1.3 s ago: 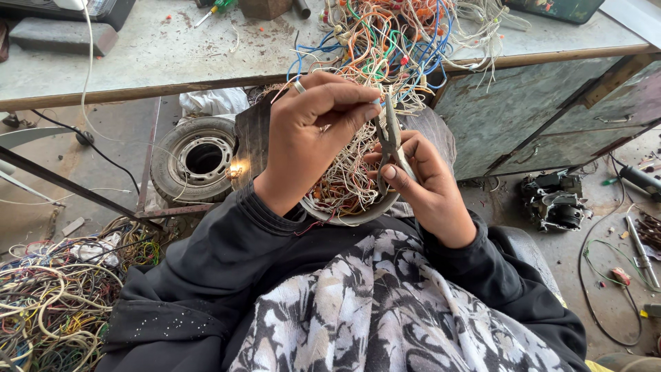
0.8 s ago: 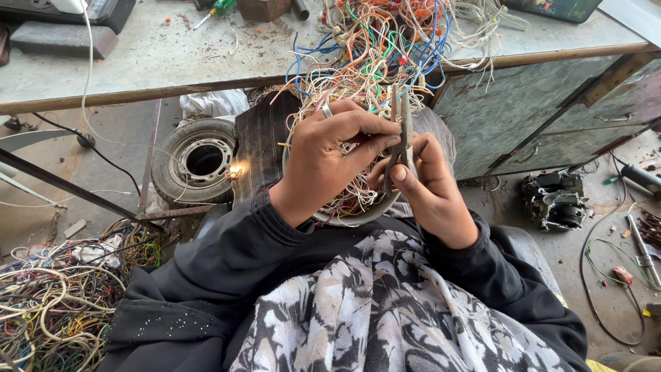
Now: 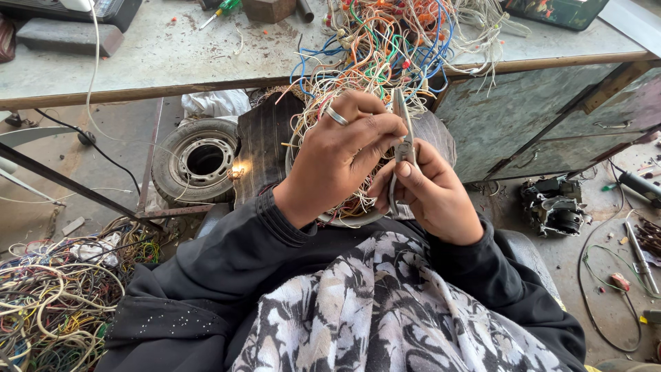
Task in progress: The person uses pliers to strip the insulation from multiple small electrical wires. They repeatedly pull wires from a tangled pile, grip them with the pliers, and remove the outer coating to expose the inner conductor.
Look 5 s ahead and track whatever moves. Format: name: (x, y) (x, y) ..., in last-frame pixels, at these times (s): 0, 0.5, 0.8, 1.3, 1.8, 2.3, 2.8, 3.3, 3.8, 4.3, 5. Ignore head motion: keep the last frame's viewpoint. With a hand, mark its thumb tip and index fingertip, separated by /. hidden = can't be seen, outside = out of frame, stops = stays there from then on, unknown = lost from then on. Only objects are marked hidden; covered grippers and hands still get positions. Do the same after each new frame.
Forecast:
metal long-nose pliers: (404, 151) (400, 144) (404, 141) (408, 144) (407, 145) (398, 152) (389, 150) (401, 149) (402, 145) (408, 145) (421, 143)
short white wire piece: hidden hidden hidden hidden hidden hidden (383, 113) (388, 170) (396, 184) (393, 177) (305, 154)
left hand: (395, 140)/(399, 127) (383, 145)/(395, 123) (386, 149)/(393, 130) (386, 151)/(397, 137) (390, 150)/(403, 134) (346, 88)/(349, 78) (375, 114)/(372, 103) (394, 134)/(394, 120) (396, 140)/(396, 127) (394, 144)/(393, 136) (334, 115)/(337, 105)
right hand: (406, 162)/(389, 152) (392, 169)/(395, 162) (396, 167)/(398, 153) (399, 167)/(400, 163) (420, 155)/(396, 175) (409, 162)/(382, 171) (393, 170)/(372, 149) (405, 164)/(385, 166) (413, 153)/(395, 178) (419, 155)/(400, 178) (428, 154)/(394, 158)

